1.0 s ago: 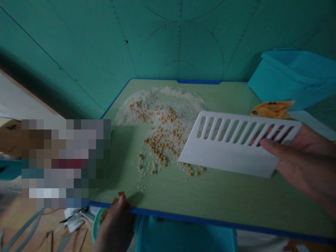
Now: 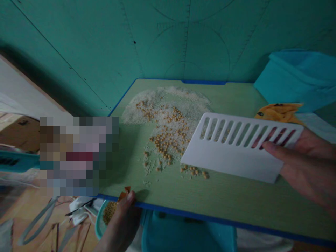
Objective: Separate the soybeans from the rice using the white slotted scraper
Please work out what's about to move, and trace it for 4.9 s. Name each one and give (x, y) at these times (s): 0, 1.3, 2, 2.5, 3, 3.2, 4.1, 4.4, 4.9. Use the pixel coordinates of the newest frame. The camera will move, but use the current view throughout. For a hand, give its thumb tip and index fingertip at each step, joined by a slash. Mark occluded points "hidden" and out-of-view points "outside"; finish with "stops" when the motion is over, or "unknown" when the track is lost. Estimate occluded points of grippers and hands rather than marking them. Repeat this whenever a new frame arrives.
white slotted scraper: (239, 147) (228, 168) (233, 154) (236, 144) (213, 133) (190, 126) (184, 150) (183, 158) (185, 180)
shallow teal plastic tray: (189, 234) (189, 235) (191, 243) (178, 236) (168, 237) (170, 240) stops
left hand: (136, 189)/(141, 185) (135, 193)/(138, 188) (136, 195)/(140, 187) (130, 196)/(135, 187) (123, 195)/(128, 194) (122, 195)/(128, 194) (126, 194)/(127, 207) (127, 193)/(127, 206) (125, 195)/(134, 194)
right hand: (258, 142)/(255, 125) (247, 159)/(238, 143) unknown

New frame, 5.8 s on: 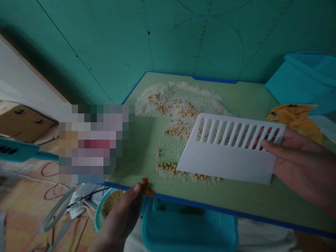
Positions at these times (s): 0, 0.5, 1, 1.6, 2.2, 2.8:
white slotted scraper: (233, 148) (230, 163) (226, 174) (228, 141) (198, 146) (207, 157)
shallow teal plastic tray: (190, 225) (190, 226) (190, 229) (188, 230) (175, 225) (176, 227)
left hand: (141, 182)/(144, 177) (140, 184)/(146, 179) (142, 183)/(149, 177) (143, 184)/(149, 178) (135, 186)/(132, 186) (134, 183)/(142, 179)
right hand: (255, 141)/(250, 129) (259, 154)/(247, 136) (260, 168)/(251, 144) (251, 135)/(249, 127) (220, 134)/(214, 124) (233, 149)/(224, 131)

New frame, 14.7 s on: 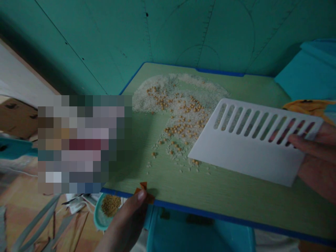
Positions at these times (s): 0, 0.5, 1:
white slotted scraper: (254, 141) (252, 147) (247, 155)
right hand: (279, 137)/(269, 119) (274, 140)/(262, 125) (269, 146)/(257, 130)

